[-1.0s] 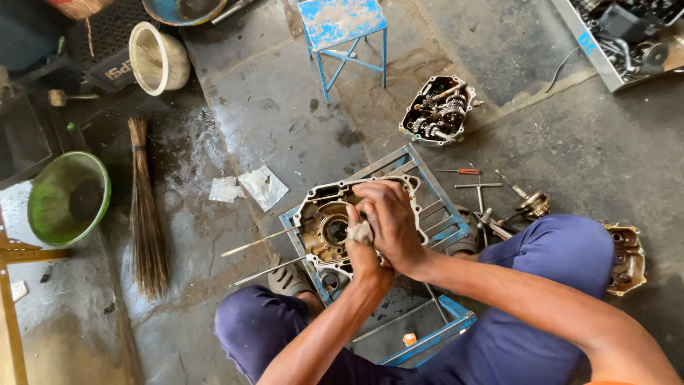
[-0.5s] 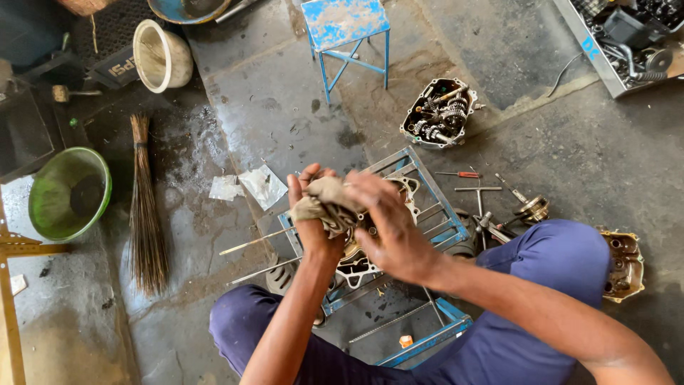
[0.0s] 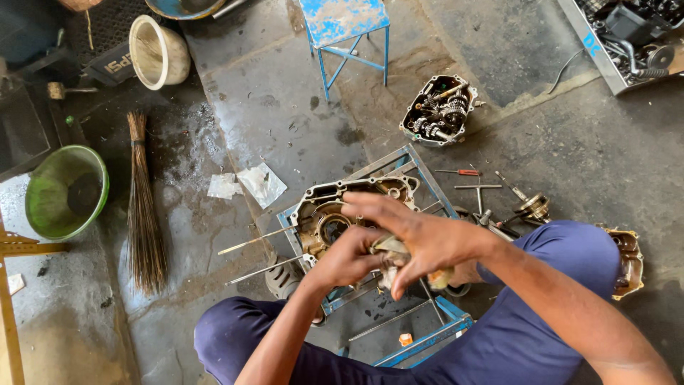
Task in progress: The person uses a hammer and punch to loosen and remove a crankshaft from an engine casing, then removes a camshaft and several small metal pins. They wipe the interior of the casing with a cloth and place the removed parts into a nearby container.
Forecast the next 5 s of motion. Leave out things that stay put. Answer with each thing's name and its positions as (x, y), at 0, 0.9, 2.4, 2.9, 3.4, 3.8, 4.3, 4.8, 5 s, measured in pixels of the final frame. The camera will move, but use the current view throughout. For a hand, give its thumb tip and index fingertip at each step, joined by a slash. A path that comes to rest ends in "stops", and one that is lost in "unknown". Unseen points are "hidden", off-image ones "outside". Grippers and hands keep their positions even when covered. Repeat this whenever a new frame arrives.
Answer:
dirty beige cloth rag: (391, 257) (404, 174) (210, 230) (210, 231) (207, 233) (219, 229) (218, 230) (223, 227) (227, 229)
left hand: (393, 255)/(399, 247) (305, 192)/(374, 191) (163, 199)/(178, 185) (163, 200)/(180, 184) (157, 202)/(179, 191) (169, 196)/(189, 180) (164, 199)/(184, 182) (168, 197)/(187, 178) (169, 199)/(191, 181)
right hand: (398, 301)/(346, 211) (428, 123)/(404, 130) (395, 178)/(401, 181) (402, 155)/(403, 159) (390, 191)/(389, 177) (364, 194)/(372, 173) (354, 184)/(362, 166) (309, 198)/(297, 194) (316, 206)/(300, 202)

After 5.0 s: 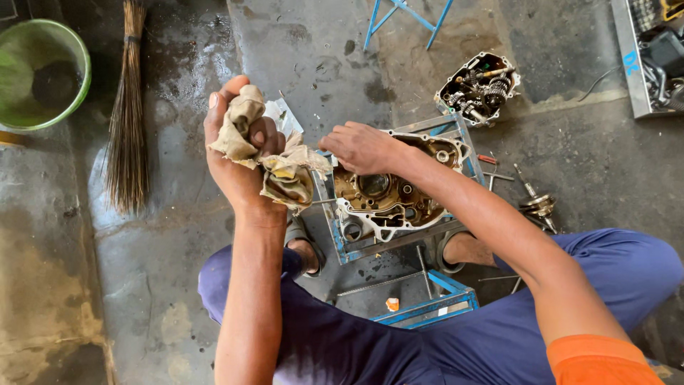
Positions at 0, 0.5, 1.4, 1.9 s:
dirty beige cloth rag: (267, 153) (269, 151) (243, 153) (247, 145)
left hand: (211, 101)/(240, 87) (213, 97)/(243, 83) (170, 106)/(215, 87) (176, 97)/(217, 80)
right hand: (340, 157)/(325, 148) (339, 160)/(337, 154) (361, 144)/(362, 135) (386, 64)/(377, 47)

